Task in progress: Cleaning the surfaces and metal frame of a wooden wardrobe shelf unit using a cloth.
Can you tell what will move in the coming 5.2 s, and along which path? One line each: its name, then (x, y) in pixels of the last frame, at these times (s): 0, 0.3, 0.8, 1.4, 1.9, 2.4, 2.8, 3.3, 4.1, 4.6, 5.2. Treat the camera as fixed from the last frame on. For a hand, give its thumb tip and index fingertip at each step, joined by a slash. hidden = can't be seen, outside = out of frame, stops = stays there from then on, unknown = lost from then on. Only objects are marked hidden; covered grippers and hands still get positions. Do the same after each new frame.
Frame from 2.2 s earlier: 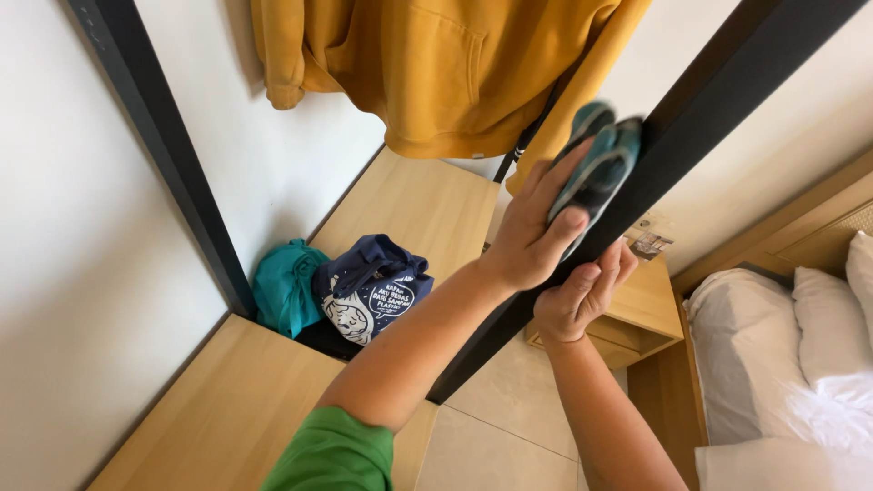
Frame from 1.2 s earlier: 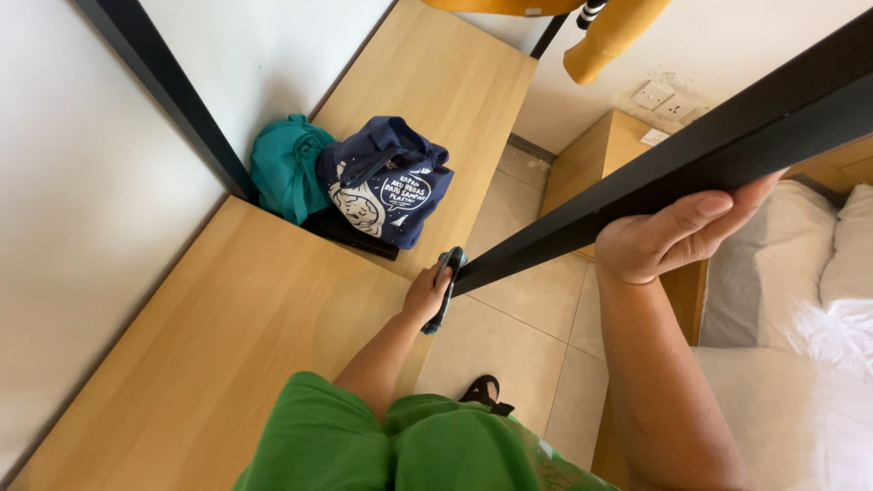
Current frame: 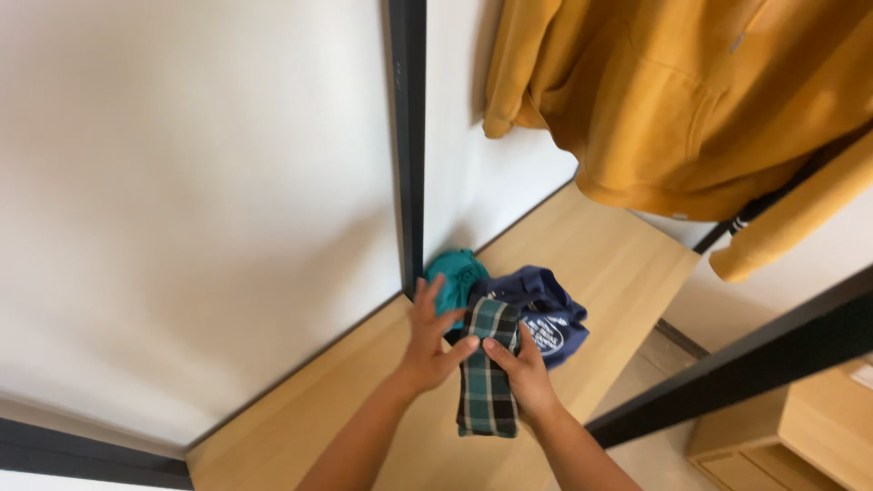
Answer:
teal plaid cloth: (488, 366) (459, 244) outside outside outside outside outside (412, 200) (415, 272) (415, 247) (456, 138)
left hand: (470, 335)/(457, 296) (341, 187)/(321, 117) (327, 205)/(310, 137) (331, 191)/(316, 144) (330, 194)/(325, 151) (331, 197)/(330, 155) (331, 201)/(336, 160) (334, 207)/(342, 168) (337, 206)/(344, 171) (339, 211)/(348, 180) (339, 200)/(347, 166)
right hand: (490, 341)/(495, 320) (468, 244)/(493, 217) (413, 19)/outside outside outside outside (396, 51)/outside (400, 210)/(408, 193) (402, 286)/(414, 263) (404, 259)/(425, 240) (448, 151)/(458, 142)

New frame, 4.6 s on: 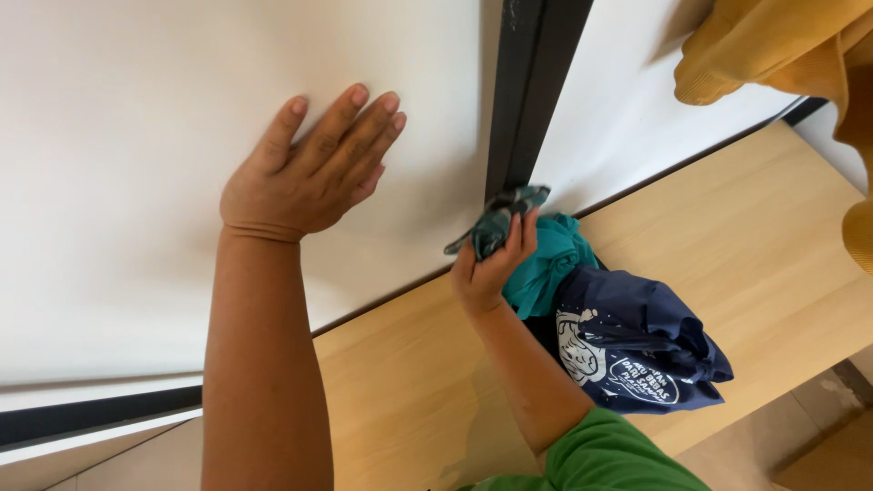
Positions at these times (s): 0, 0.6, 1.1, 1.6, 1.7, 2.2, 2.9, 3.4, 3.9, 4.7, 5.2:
teal plaid cloth: (499, 221) (653, 39) outside hidden hidden hidden outside (583, 144) (541, 224) (525, 261) hidden
left hand: (381, 163)/(399, 111) (379, 147)/(398, 85) (381, 162)/(401, 95) (380, 163)/(400, 95) (376, 164)/(396, 95) (373, 162)/(396, 94) (379, 158)/(400, 92) (380, 157)/(401, 92) (382, 158)/(403, 96) (395, 162)/(417, 108) (400, 134)/(418, 61)
right hand: (478, 234)/(519, 215) (624, 68)/(653, 49) outside unknown

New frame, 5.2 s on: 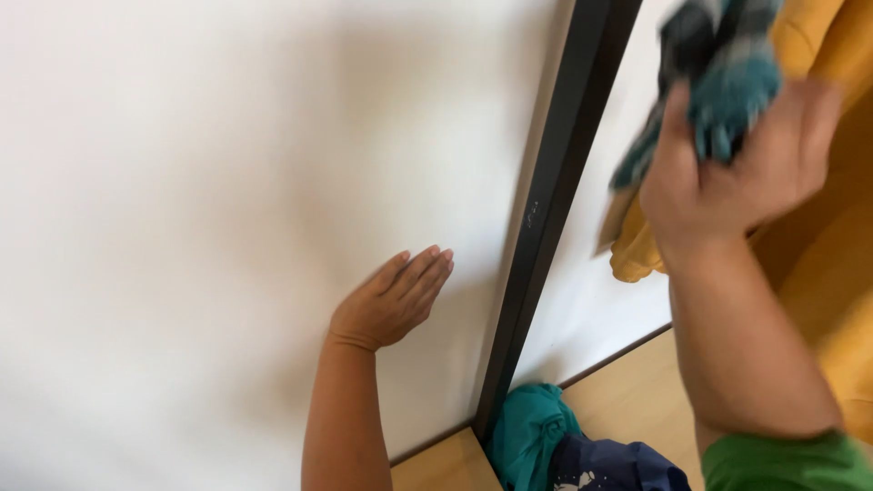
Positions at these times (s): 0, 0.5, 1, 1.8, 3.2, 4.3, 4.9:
teal plaid cloth: (716, 82) (572, 19) (541, 131) (509, 250) (494, 336) (477, 363) (475, 383)
left hand: (434, 296)/(448, 258) (430, 296)/(445, 256) (430, 290)/(445, 253) (425, 290)/(442, 254) (391, 326)/(411, 297) (383, 349)/(398, 325) (388, 343)/(401, 322)
right hand: (676, 139)/(701, 144) (552, 57)/outside unknown

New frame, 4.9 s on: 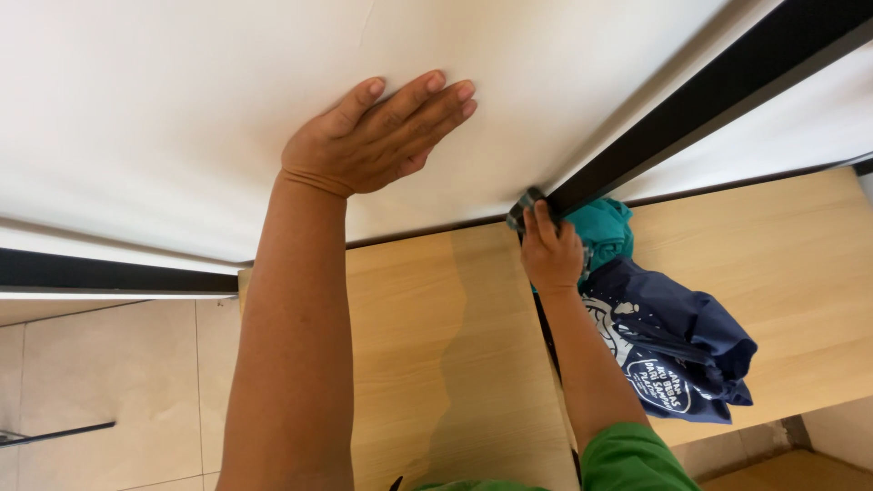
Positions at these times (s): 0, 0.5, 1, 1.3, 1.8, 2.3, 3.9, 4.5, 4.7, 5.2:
teal plaid cloth: (528, 209) (533, 204) (501, 357) (429, 434) outside hidden hidden hidden hidden hidden
left hand: (433, 130)/(462, 101) (434, 117)/(475, 88) (446, 133)/(464, 67) (425, 411)/(409, 384) outside outside unknown
right hand: (532, 228)/(530, 209) (533, 225)/(533, 205) (513, 337)/(500, 323) unknown

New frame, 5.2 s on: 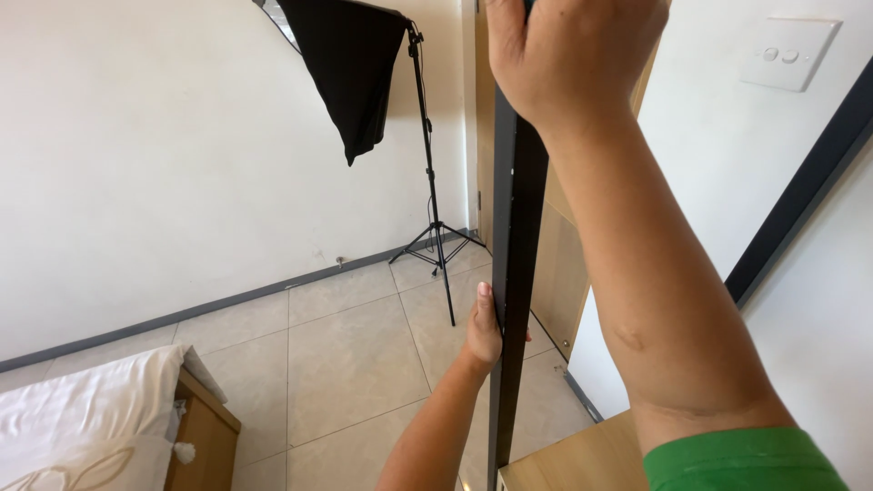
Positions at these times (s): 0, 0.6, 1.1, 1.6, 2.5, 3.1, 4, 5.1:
teal plaid cloth: (515, 123) (507, 91) (498, 313) (501, 181) (496, 323) (493, 256) (513, 455) (561, 340)
left hand: (477, 283)/(521, 305) (478, 286)/(520, 306) (482, 306)/(509, 291) (446, 306)/(495, 313) (380, 314)/(436, 289) (385, 312)/(442, 294) (533, 355)/(511, 351) (493, 301)/(528, 304)
right hand: (504, 40)/outside (499, 139)/(522, 76) (477, 332)/(498, 303) (481, 208)/(514, 176) (478, 339)/(493, 316) (472, 290)/(501, 259) (507, 462)/(502, 464) (553, 348)/(576, 334)

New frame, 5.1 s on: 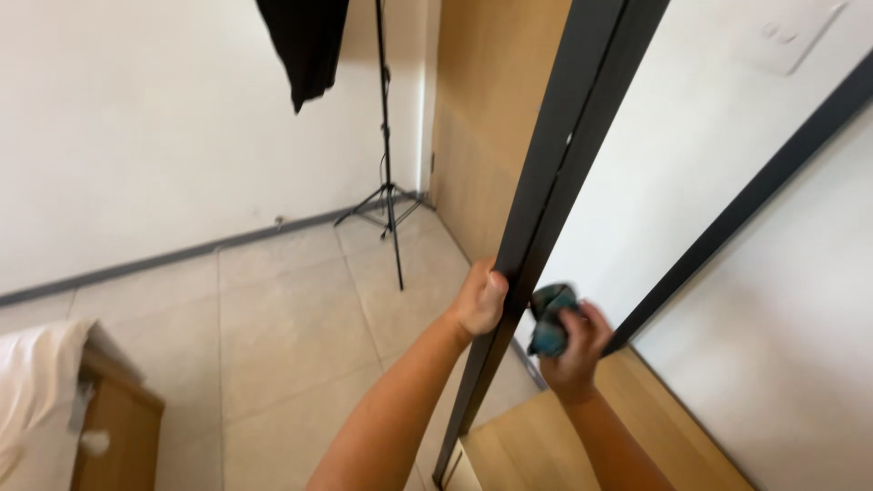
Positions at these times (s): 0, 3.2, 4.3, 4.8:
teal plaid cloth: (552, 319) hidden (507, 128) outside
left hand: (504, 284)/(527, 285) (494, 249)/(511, 316) (499, 245)/(513, 302) (466, 263)/(478, 304)

